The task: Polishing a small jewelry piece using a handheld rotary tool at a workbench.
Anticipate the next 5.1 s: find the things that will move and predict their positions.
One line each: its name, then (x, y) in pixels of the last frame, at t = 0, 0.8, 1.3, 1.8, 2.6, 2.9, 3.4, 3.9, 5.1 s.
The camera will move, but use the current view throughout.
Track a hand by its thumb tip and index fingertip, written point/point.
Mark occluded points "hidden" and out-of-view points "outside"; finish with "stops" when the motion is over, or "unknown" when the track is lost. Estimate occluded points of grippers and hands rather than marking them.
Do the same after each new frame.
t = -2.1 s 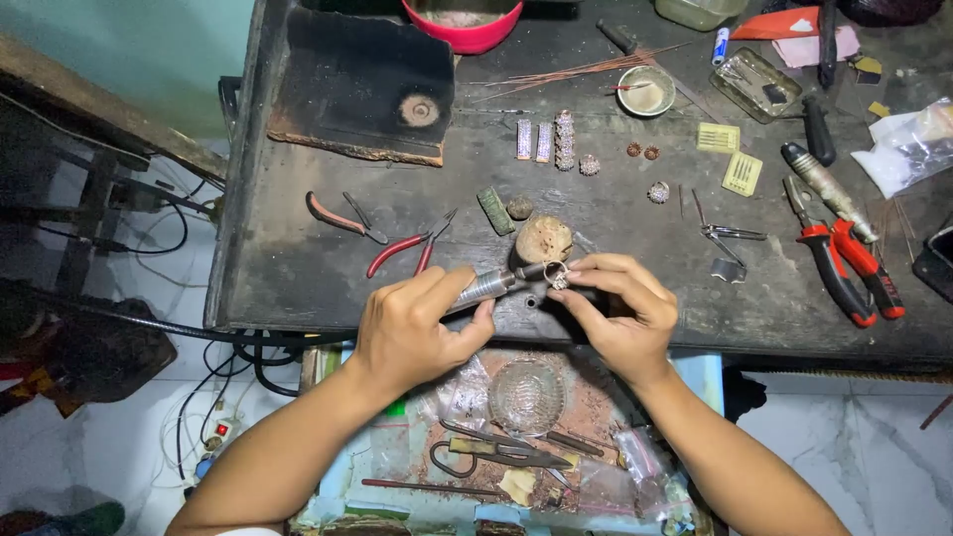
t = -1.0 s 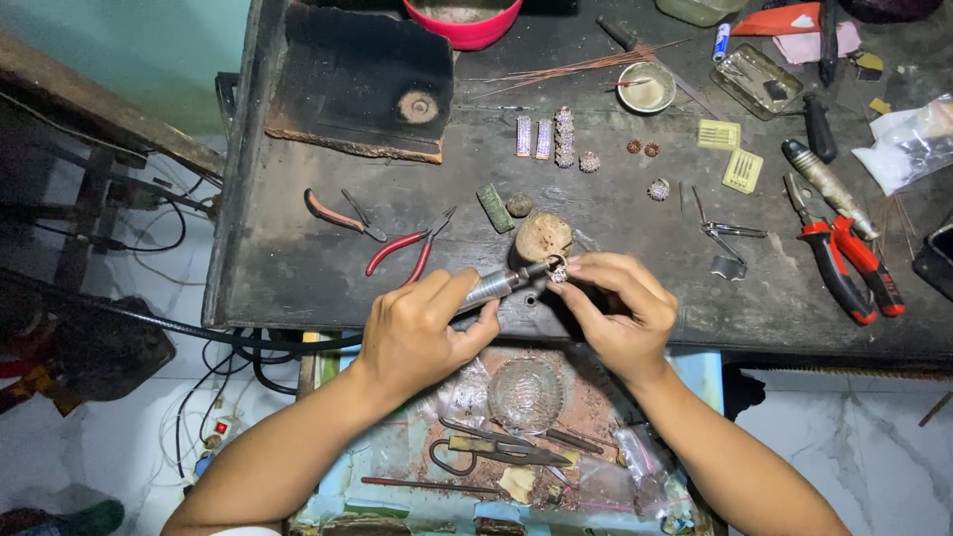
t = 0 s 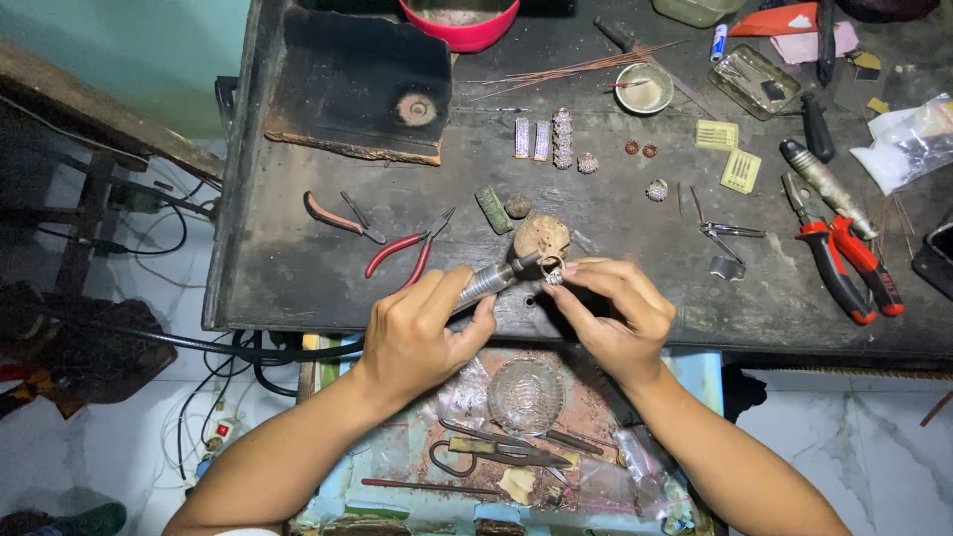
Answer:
silver rotary tool handpiece: (485, 281) (500, 294) (499, 294) (491, 285) (496, 293) (494, 290) (490, 286) (493, 288) (496, 294)
ring with ornate setting: (551, 270) (571, 274) (559, 274) (557, 269) stops
right hand: (553, 281)/(564, 278) (568, 284)/(584, 277) (557, 279)/(573, 281) (557, 277)/(569, 274) (556, 277)/(567, 266) stops

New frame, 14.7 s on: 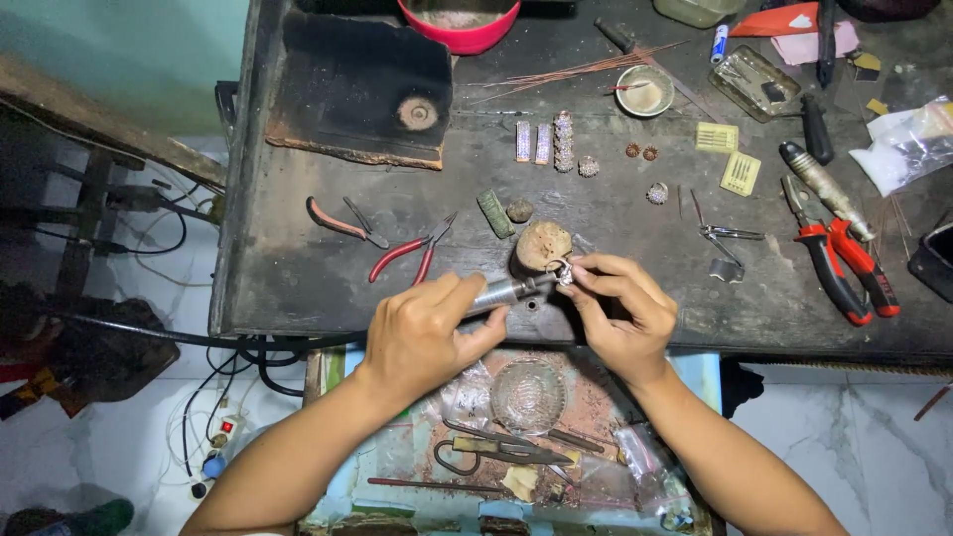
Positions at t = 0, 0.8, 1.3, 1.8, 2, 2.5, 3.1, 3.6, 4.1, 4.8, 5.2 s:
silver rotary tool handpiece: (497, 293) (498, 297) (494, 292) (495, 288) (497, 290) (497, 294) (483, 276) (493, 289) (497, 287) (500, 299) (502, 300)
ring with ornate setting: (560, 271) (558, 273) (558, 272) (560, 273) (561, 274) (560, 275) (559, 282) (561, 273) (561, 274) (574, 285) (571, 289)
left hand: (501, 309)/(482, 290) (500, 311)/(481, 292) (498, 307)/(480, 288) (498, 302)/(480, 285) (501, 305)/(483, 286) (503, 307)/(483, 292) (488, 294)/(469, 275) (495, 305)/(478, 285) (500, 302)/(482, 283) (505, 315)/(485, 295) (505, 316)/(484, 300)

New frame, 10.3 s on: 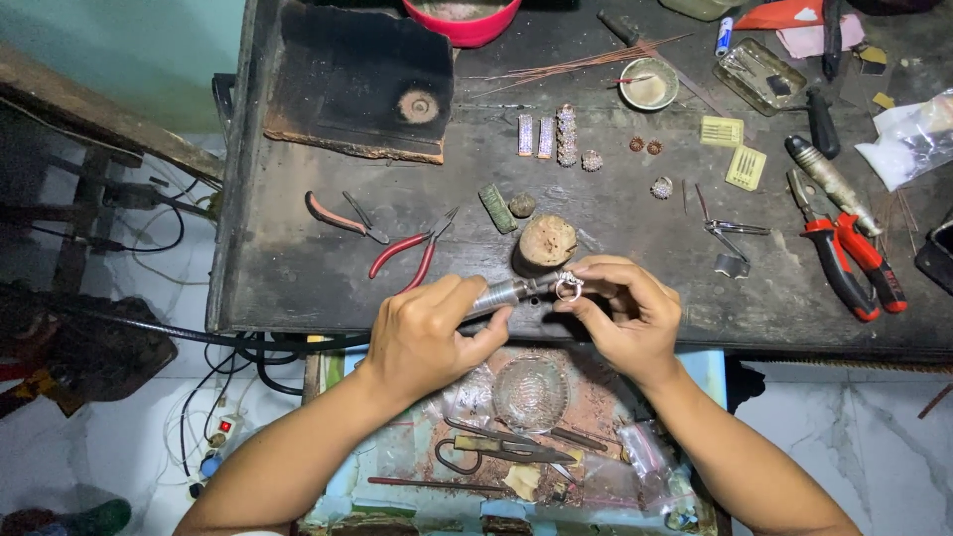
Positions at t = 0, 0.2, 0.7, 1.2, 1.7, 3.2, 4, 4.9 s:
left hand: (504, 309)/(484, 294) (501, 304)/(483, 284) (507, 310)/(489, 293) (504, 305)/(483, 289) (510, 299)/(512, 258) (510, 304)/(522, 254) stops

